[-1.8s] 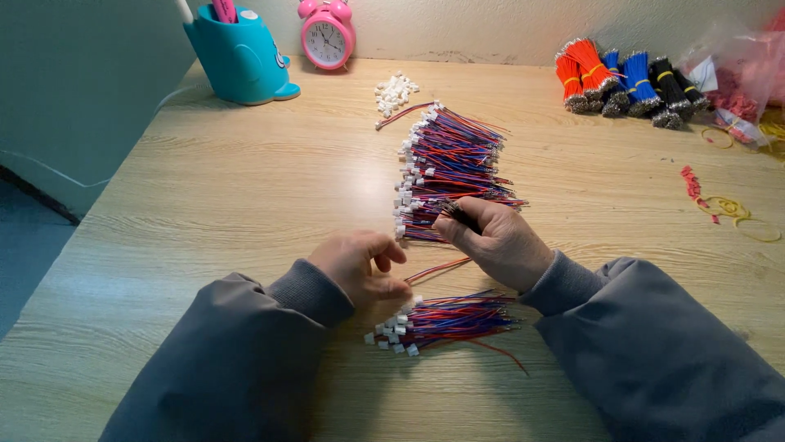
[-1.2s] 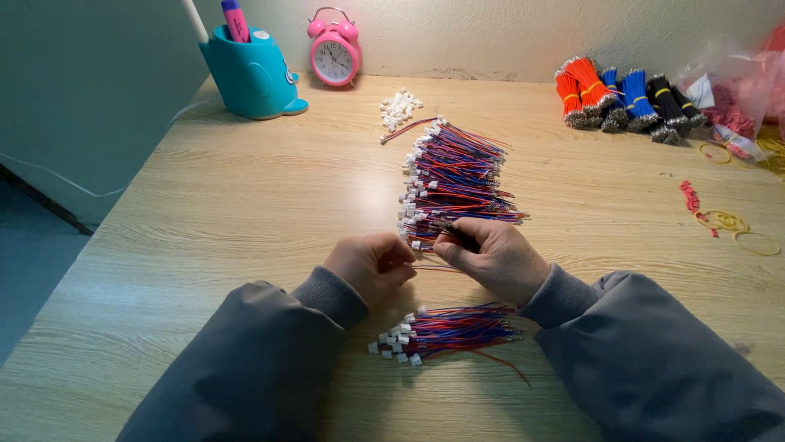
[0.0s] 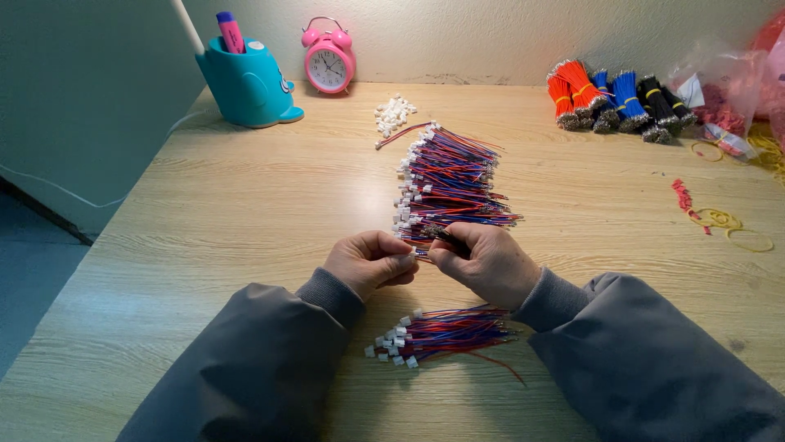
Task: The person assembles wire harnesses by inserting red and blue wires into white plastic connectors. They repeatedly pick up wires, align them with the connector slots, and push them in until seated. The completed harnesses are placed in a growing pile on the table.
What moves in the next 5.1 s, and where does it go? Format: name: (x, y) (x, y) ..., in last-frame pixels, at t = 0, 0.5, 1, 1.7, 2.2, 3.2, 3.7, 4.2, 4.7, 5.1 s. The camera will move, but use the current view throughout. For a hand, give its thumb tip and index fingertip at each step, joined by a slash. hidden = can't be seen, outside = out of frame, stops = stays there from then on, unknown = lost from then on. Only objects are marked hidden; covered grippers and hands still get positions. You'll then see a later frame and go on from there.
bundle of black wires: (454, 242) (452, 240) (451, 240) (452, 236) (448, 243) (473, 205) (445, 245) (442, 248) (440, 243) (449, 241)
red-blue wire harness with white connector: (427, 257) (425, 257) (426, 257) (426, 256) (424, 256) (453, 261) hidden hidden hidden hidden
red-blue wire harness with white connector: hidden hidden hidden hidden hidden hidden (453, 312) (437, 277) (444, 280) (446, 278)
left hand: (412, 262)/(407, 249) (412, 261)/(406, 249) (413, 261)/(407, 249) (411, 257)/(406, 246) (411, 257)/(407, 246) (417, 265)/(416, 253) (420, 319)/(418, 307) (414, 260)/(414, 252) (413, 249)/(413, 247) (416, 253)/(416, 248)
right hand: (428, 256)/(429, 255) (428, 254)/(427, 254) (429, 253)/(429, 254) (430, 249)/(431, 250) (427, 250)/(429, 253) (461, 210)/(457, 222) (432, 255)/(435, 269) (434, 257)/(434, 264) (429, 247)/(440, 267) (417, 249)/(422, 253)

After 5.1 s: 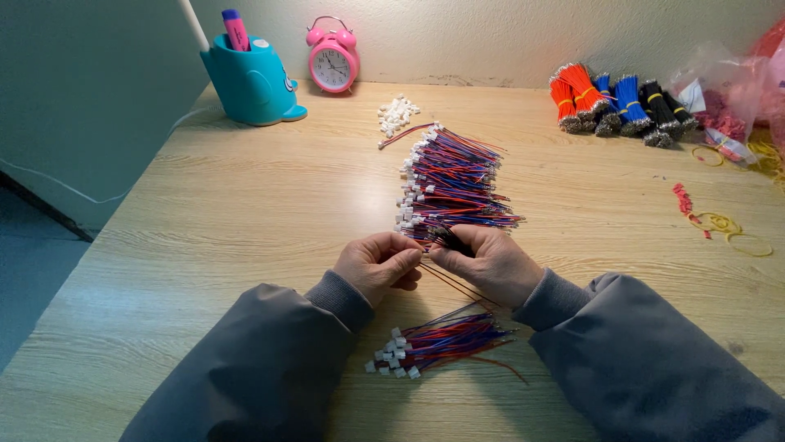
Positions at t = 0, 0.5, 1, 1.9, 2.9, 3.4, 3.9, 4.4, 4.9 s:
bundle of black wires: (453, 241) (457, 239) (453, 243) (520, 184) (436, 248) (446, 248) stops
red-blue wire harness with white connector: (449, 277) (430, 256) (430, 255) (453, 257) hidden hidden hidden hidden hidden
red-blue wire harness with white connector: hidden hidden hidden hidden (441, 323) (438, 289) (441, 286) (443, 282) (447, 283)
left hand: (418, 252)/(419, 247) (411, 248)/(416, 239) (417, 251)/(417, 240) (410, 240)/(409, 232) (408, 313)/(407, 308) (414, 256)/(412, 251) (414, 253)/(415, 250) (408, 249)/(412, 247) (406, 248)/(409, 245)
right hand: (421, 248)/(425, 251) (432, 253)/(433, 252) (432, 255)/(433, 256) (502, 185)/(498, 197) (429, 254)/(433, 268) (431, 252)/(434, 267) (423, 251)/(425, 252) (422, 254)/(425, 253) (426, 258)/(427, 256)

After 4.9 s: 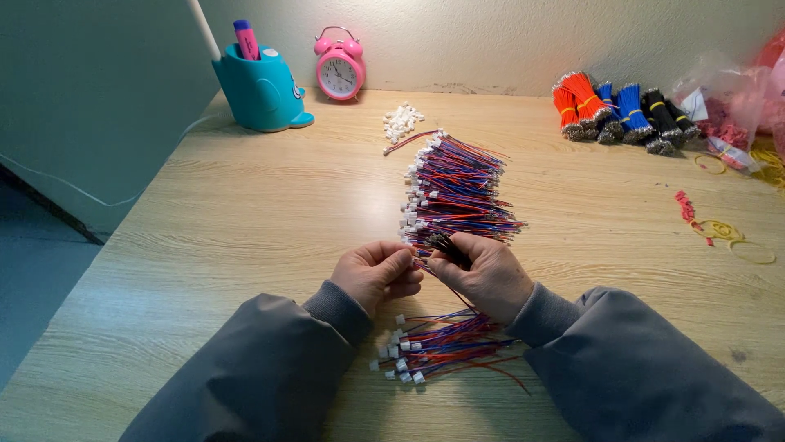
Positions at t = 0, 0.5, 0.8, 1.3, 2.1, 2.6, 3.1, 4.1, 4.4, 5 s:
bundle of black wires: (451, 252) (448, 252) (445, 253) (443, 237) (437, 270) (439, 260) (442, 259) (446, 256) stops
red-blue wire harness with white connector: (449, 287) (427, 267) (425, 267) (449, 283) hidden hidden hidden hidden hidden hidden
red-blue wire harness with white connector: hidden hidden hidden hidden (435, 315) (437, 289) (438, 285) (440, 291) (433, 281) (433, 280)
left hand: (408, 252)/(412, 250) (410, 248)/(413, 250) (412, 249)/(414, 250) (414, 247)/(413, 245) (406, 319)/(403, 307) (411, 280)/(412, 265) (411, 267)/(411, 261) (412, 266)/(414, 263) (412, 267)/(412, 254) (411, 268)/(410, 252)
right hand: (428, 262)/(429, 260) (429, 262)/(430, 260) (429, 263)/(433, 264) (435, 241)/(430, 250) (430, 278)/(433, 281) (431, 268)/(432, 277) (429, 266)/(432, 276) (422, 269)/(424, 268) (430, 269)/(430, 265) (429, 268)/(431, 268)

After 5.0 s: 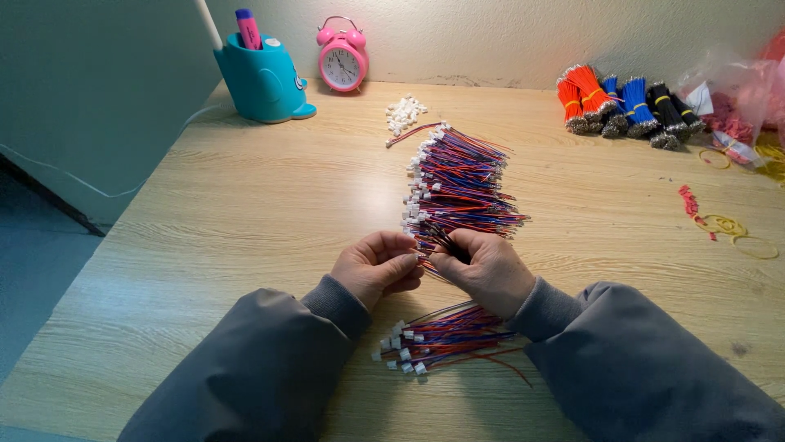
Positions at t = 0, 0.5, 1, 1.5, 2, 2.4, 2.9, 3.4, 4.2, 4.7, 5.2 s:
bundle of black wires: (453, 248) (448, 249) (498, 208) (445, 254) (453, 251) (450, 251) (451, 253) (456, 244) (456, 250) stops
red-blue wire harness with white connector: hidden hidden hidden hidden hidden (438, 302) (434, 296) (441, 270) (435, 267) stops
left hand: (414, 259)/(413, 244) (424, 258)/(419, 242) (410, 250)/(410, 238) (400, 328)/(404, 313) (403, 314)/(405, 305) (390, 301)/(392, 286) (399, 304)/(399, 294) (416, 263)/(414, 250) stops
right hand: (432, 259)/(434, 259) (427, 257)/(426, 259) (476, 209)/(472, 214) (436, 268)/(434, 273) (441, 261)/(442, 268) (441, 260)/(441, 263) (440, 260)/(441, 265) (445, 251)/(443, 252) (442, 252)/(441, 259) stops

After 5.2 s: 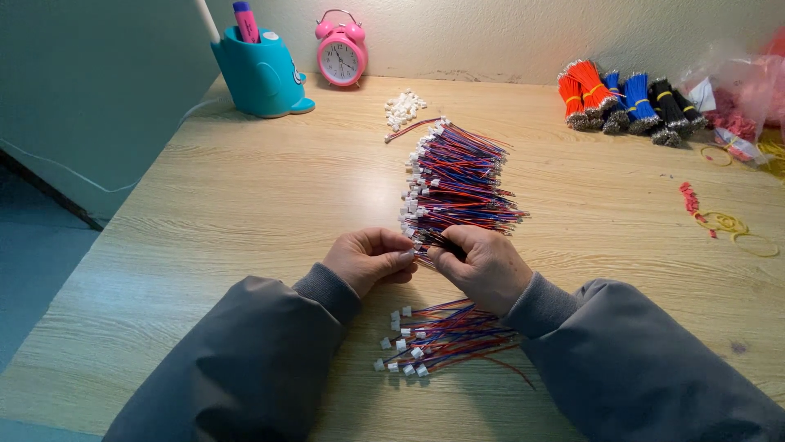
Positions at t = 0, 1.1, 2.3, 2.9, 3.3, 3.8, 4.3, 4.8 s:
bundle of black wires: (449, 246) (449, 228) (433, 253) (434, 255) (443, 249) stops
right hand: (435, 251)/(439, 259) (439, 230)/(436, 236) (429, 266)/(432, 277) (429, 265)/(433, 279) (427, 255)/(431, 266) (429, 255)/(430, 258) (429, 261)/(429, 261) (425, 260)/(428, 259)

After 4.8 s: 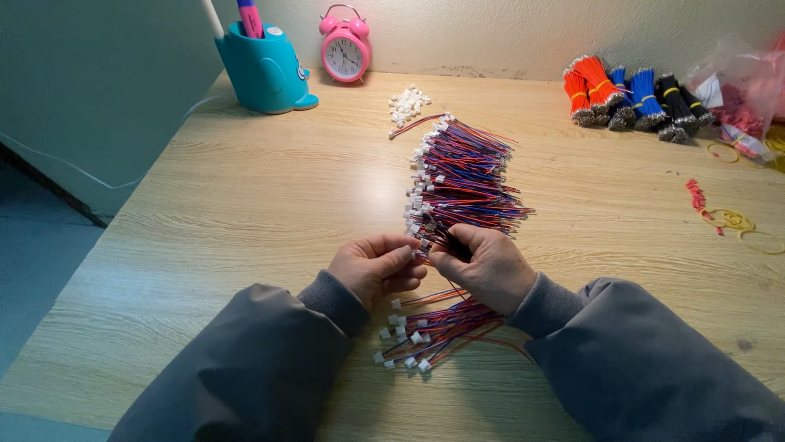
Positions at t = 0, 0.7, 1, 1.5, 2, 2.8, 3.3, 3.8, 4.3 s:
bundle of black wires: (454, 244) (453, 245) (451, 244) (450, 245) (449, 229) (431, 251) (437, 249) (437, 251) (443, 243)
red-blue wire harness with white connector: hidden hidden hidden hidden hidden (427, 299) (432, 296) (432, 278) (431, 266)
left hand: (409, 250)/(417, 243) (408, 249)/(417, 244) (407, 250)/(415, 243) (411, 251)/(417, 245) (414, 250)/(419, 241) (403, 301)/(397, 289) (405, 295)/(403, 291) (416, 256)/(415, 248) (420, 255)/(419, 249)
right hand: (430, 256)/(433, 256) (430, 257)/(429, 255) (429, 254)/(429, 254) (432, 255)/(432, 255) (440, 234)/(434, 243) (431, 263)/(432, 269) (441, 259)/(443, 272) (440, 265)/(439, 278) (426, 252)/(428, 258)

